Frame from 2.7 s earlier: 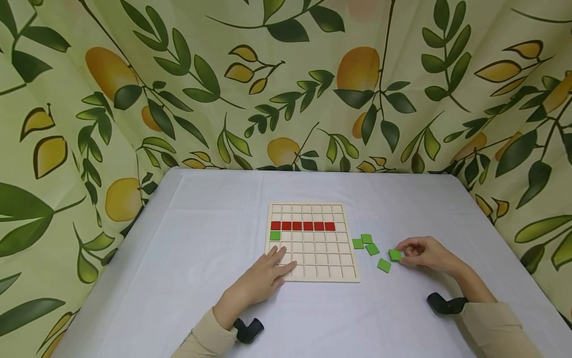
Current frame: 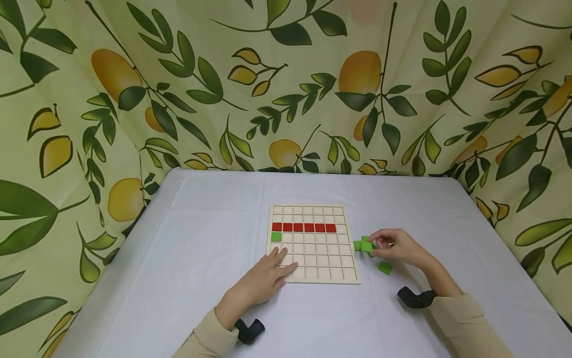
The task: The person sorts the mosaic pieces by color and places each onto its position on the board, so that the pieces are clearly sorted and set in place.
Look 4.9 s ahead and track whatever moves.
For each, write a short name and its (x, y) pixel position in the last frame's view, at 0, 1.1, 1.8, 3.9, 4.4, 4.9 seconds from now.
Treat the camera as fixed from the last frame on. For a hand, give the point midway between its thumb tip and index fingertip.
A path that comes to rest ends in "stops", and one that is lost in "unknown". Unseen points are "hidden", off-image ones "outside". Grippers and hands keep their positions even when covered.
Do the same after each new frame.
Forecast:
green square mosaic tile: (366, 246) (349, 244) (339, 244) (318, 238) (311, 237) (307, 236)
right hand: (375, 251) (357, 250) (347, 249) (325, 242) (318, 242) (312, 241)

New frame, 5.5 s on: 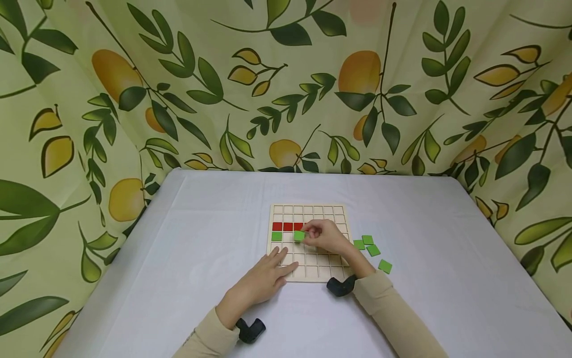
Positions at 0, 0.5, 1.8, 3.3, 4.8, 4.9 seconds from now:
green square mosaic tile: (299, 236) (295, 234) (287, 236) stops
right hand: (305, 240) (299, 239) (292, 239) (292, 240) (318, 253) (320, 253)

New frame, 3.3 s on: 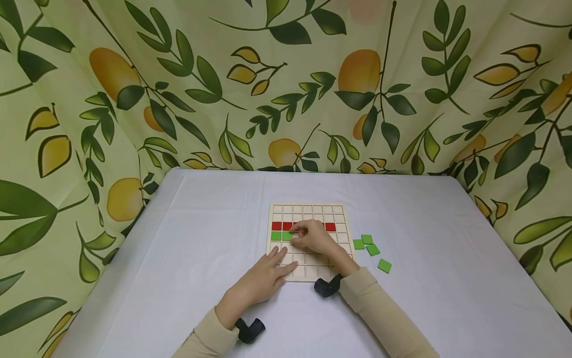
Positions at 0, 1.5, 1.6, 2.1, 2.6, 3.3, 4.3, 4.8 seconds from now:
right hand: (292, 240) (317, 253) (319, 253) (333, 256) (349, 256) (368, 256) (388, 266) (391, 271)

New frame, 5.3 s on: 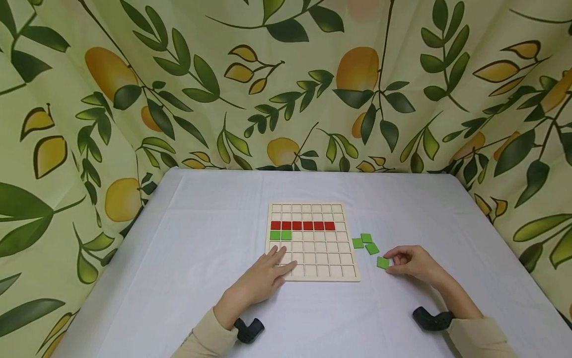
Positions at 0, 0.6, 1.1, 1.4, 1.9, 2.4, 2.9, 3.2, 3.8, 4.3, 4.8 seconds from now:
green square mosaic tile: (382, 263) (382, 263) (381, 261) (380, 259) (375, 256) (369, 253) (361, 250) (356, 248) (349, 246) (338, 246) (327, 244)
right hand: (391, 270) (391, 269) (389, 267) (388, 265) (383, 261) (376, 257) (368, 255) (365, 253) (357, 251) (347, 251) (334, 250)

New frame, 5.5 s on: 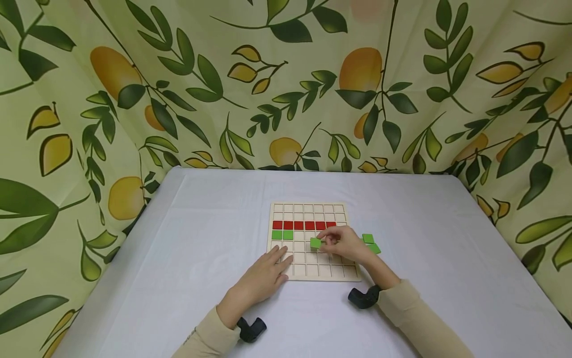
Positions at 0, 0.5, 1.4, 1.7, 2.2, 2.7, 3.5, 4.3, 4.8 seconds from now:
green square mosaic tile: (316, 243) (308, 241) (301, 237) stops
right hand: (322, 248) (314, 245) (306, 239) (305, 238) (304, 237) (304, 237) (303, 237) (308, 241) (314, 245)

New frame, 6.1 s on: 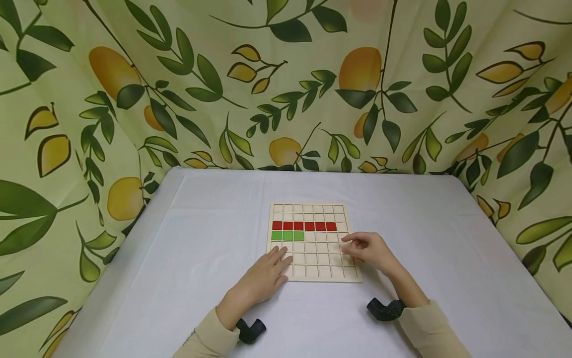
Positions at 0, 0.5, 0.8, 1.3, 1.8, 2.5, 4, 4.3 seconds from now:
right hand: (346, 247) (357, 249) (363, 247) (375, 247) stops

